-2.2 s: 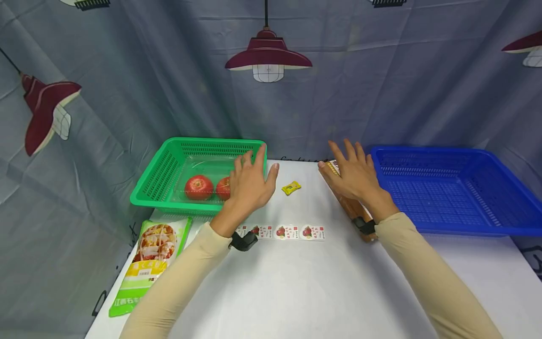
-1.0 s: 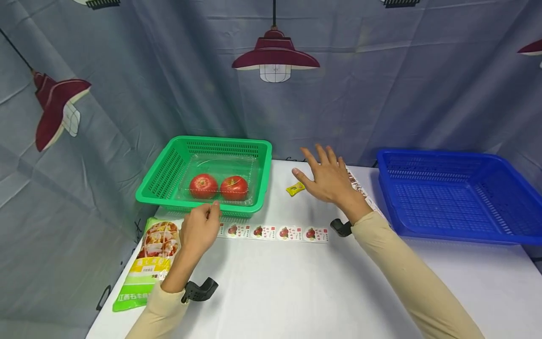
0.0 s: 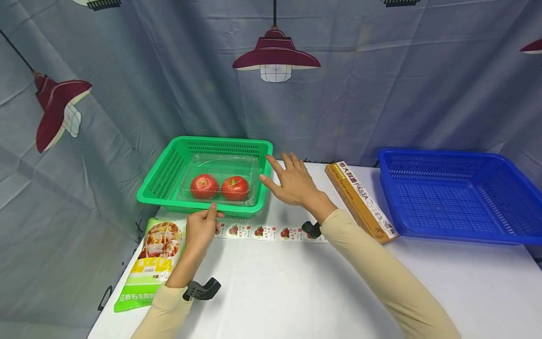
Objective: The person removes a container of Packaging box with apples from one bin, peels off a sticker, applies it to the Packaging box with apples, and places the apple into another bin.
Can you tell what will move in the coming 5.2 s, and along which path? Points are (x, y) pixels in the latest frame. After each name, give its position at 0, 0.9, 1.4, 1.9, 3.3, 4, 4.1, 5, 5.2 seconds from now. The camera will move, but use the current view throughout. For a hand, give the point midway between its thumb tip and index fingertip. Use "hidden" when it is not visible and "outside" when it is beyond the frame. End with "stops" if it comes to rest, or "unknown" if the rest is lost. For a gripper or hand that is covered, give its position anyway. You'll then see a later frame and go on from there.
clear plastic box with two apples: (219, 181) (219, 181) (219, 181) (219, 181) (212, 179) (211, 177) (211, 177) (212, 168) (216, 166)
right hand: (269, 166) (236, 164) (231, 165) (229, 165) (237, 170) (237, 167) (237, 166) (248, 156) (253, 154)

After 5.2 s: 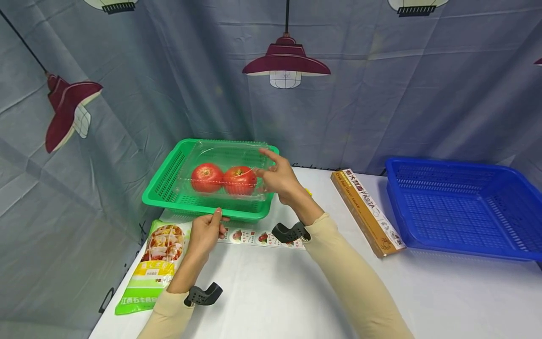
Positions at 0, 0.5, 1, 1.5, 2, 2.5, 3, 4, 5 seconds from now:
clear plastic box with two apples: (224, 170) (238, 170) (251, 176) (266, 189) (279, 210) (290, 236) (300, 261) (303, 282) (302, 281)
right hand: (261, 159) (280, 159) (296, 166) (316, 180) (331, 201) (342, 227) (350, 251) (350, 276) (348, 276)

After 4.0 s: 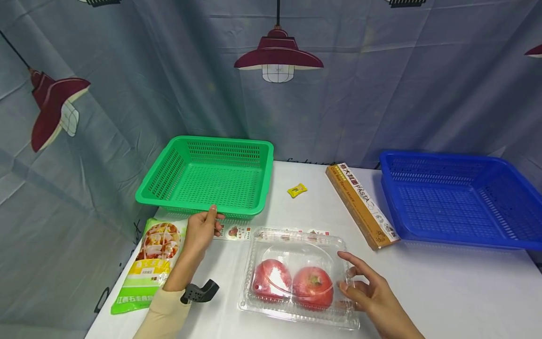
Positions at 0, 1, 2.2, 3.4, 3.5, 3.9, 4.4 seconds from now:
strip of fruit stickers: (247, 233) (247, 233) (247, 233) (259, 229) (259, 227) (269, 215) (277, 213)
left hand: (224, 213) (219, 216) (233, 231) (238, 233) (238, 232) (241, 229) (248, 208)

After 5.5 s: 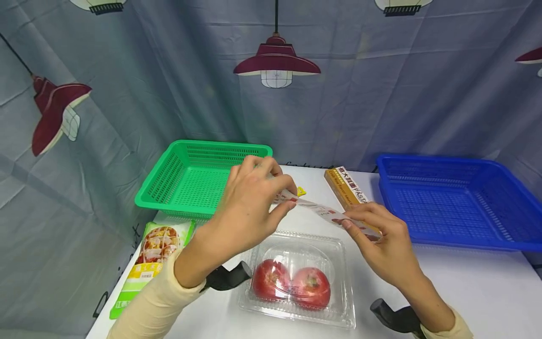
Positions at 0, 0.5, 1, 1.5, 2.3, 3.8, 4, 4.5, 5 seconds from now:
strip of fruit stickers: (320, 209) (322, 201) (320, 209) (327, 220) (327, 220) (324, 206) (322, 202) (306, 199) (305, 207)
single fruit label sticker: hidden (291, 187) (302, 187) (319, 197) (320, 203) (330, 205) (332, 206) (323, 222) (317, 249)
left hand: (300, 202) (285, 182) (306, 180) (321, 189) (318, 197) (304, 177) (299, 175) (291, 174) (286, 176)
right hand: (349, 222) (358, 217) (345, 200) (328, 194) (329, 202) (347, 208) (352, 211) (339, 220) (329, 248)

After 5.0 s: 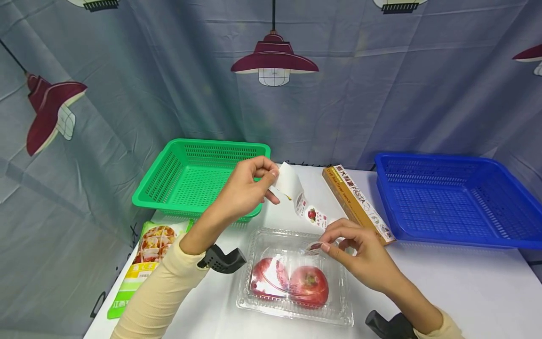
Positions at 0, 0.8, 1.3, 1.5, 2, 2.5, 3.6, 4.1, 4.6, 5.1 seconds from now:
strip of fruit stickers: (303, 206) (301, 211) (292, 217) (283, 221) (279, 224) (268, 230) (258, 233) stops
single fruit label sticker: (315, 248) (302, 266) stops
left hand: (284, 175) (268, 178) (254, 186) (250, 189) (246, 203) (233, 217) (216, 227) (214, 231) (214, 229) (242, 234)
right hand: (327, 246) (315, 256) (313, 256) (312, 257) (312, 258) (313, 258) (310, 258) (311, 260) (307, 262) (304, 270)

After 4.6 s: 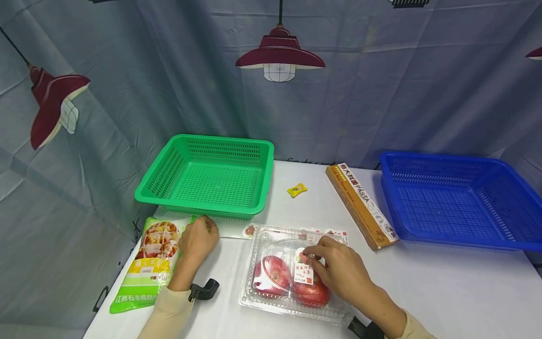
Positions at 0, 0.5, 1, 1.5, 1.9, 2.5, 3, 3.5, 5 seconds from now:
left hand: (216, 226) (245, 232) (262, 245) (265, 256) (265, 256) (265, 256) (265, 259) (263, 260) (265, 255)
right hand: (310, 261) (307, 269) (307, 267) (310, 265) (311, 266) (307, 268) (310, 267) (341, 251) (443, 244)

